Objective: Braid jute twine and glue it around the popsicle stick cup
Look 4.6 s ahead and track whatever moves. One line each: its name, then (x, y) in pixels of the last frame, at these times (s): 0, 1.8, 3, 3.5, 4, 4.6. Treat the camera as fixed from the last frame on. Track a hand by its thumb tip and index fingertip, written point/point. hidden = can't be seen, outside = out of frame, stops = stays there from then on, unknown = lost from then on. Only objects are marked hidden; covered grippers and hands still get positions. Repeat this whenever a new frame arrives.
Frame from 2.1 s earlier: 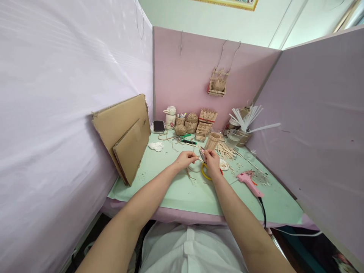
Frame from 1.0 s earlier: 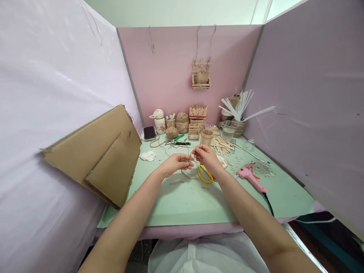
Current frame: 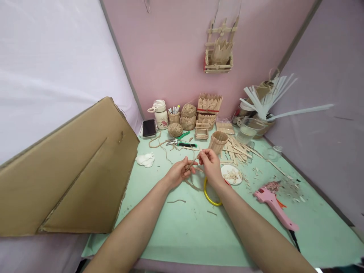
jute twine strands being braided: (195, 162) (193, 157) (194, 162) (193, 164) (187, 168) (187, 168)
left hand: (188, 156)/(198, 164) (192, 156)/(194, 161) (191, 160)/(192, 162) (189, 166)/(191, 165) (187, 167)/(189, 166) (185, 167)/(188, 165)

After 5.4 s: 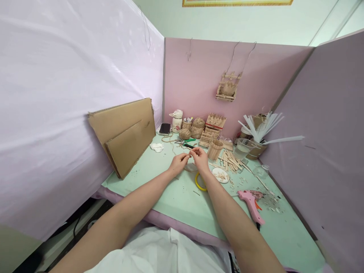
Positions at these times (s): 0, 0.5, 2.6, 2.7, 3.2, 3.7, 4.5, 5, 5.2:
right hand: (191, 150)/(192, 151) (191, 151)/(191, 150) (201, 146)/(201, 150) (200, 146)/(200, 150) (190, 152)/(188, 153) (198, 151)/(196, 153) (190, 156)/(186, 152) (190, 153)/(188, 155) (190, 152)/(189, 154)

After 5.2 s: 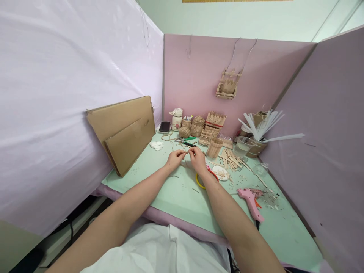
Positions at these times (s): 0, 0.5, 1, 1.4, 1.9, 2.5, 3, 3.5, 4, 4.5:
left hand: (186, 153)/(188, 154) (187, 154)/(189, 154) (187, 155)/(189, 156) (188, 153)/(187, 155) (187, 152)/(186, 154) (185, 152)/(185, 153) (185, 153)/(186, 153) (186, 153)/(184, 155) (187, 152)/(185, 155) (192, 159)/(189, 161)

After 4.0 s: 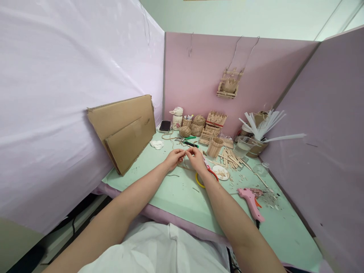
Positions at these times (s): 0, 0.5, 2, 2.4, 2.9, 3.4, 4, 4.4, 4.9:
jute twine strands being braided: (185, 153) (191, 157) (190, 156) (191, 157) (187, 152) (188, 152) (188, 153) (193, 154) (191, 155)
left hand: (187, 151)/(185, 154) (193, 158)/(189, 160) (190, 155)/(190, 157) (191, 157)/(190, 158) (187, 151)/(187, 153) (186, 154)/(188, 153) (189, 152)/(188, 156) (196, 155)/(192, 158) (219, 149)/(217, 130)
right hand: (187, 151)/(187, 153) (195, 149)/(195, 151) (193, 150)/(190, 152) (196, 151)/(193, 152) (190, 152)/(187, 146) (190, 150)/(187, 152) (190, 149)/(189, 151) (196, 151)/(196, 153) (197, 156)/(195, 155)

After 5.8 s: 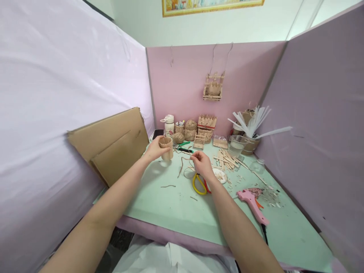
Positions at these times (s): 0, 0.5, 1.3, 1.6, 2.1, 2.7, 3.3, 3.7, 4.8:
jute twine strands being braided: (185, 158) (183, 162) (179, 159) (181, 145) (181, 150) (180, 154) (177, 163) (176, 164) (190, 159)
popsicle stick cup: (166, 148) (172, 155) stops
left hand: (169, 148)/(165, 136) (171, 146)/(167, 139) (164, 162)/(164, 165) (164, 139)/(168, 139) (169, 143)/(172, 144) (163, 154)/(165, 155) (168, 163)/(168, 165) (171, 165)/(171, 166) (175, 162)/(169, 147)
right hand: (191, 156)/(193, 157) (190, 157)/(191, 158) (193, 154)/(195, 154) (196, 149)/(197, 150) (191, 153)/(189, 155) (185, 160)/(185, 162) (179, 164)/(178, 163) (178, 164)/(177, 163) (201, 148)/(201, 148)

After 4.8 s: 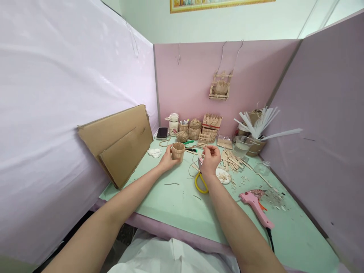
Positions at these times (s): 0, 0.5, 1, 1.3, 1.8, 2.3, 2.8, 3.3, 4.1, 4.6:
jute twine strands being braided: (195, 158) (208, 157) (175, 186) (182, 187) (171, 178) (180, 165) (183, 165) (183, 164) (181, 161) (182, 160)
popsicle stick cup: (177, 152) (185, 145) (202, 145) (213, 145) (211, 148) stops
left hand: (179, 160)/(174, 145) (188, 151)/(182, 143) unknown
right hand: (207, 147)/(206, 147) (217, 144)/(219, 145) (193, 180)/(192, 177) (190, 185)/(187, 182) (183, 172)/(182, 169) (184, 164)/(183, 164) (186, 159)/(185, 161) (186, 160)/(186, 162) (183, 161)/(181, 160) (185, 160)/(182, 159)

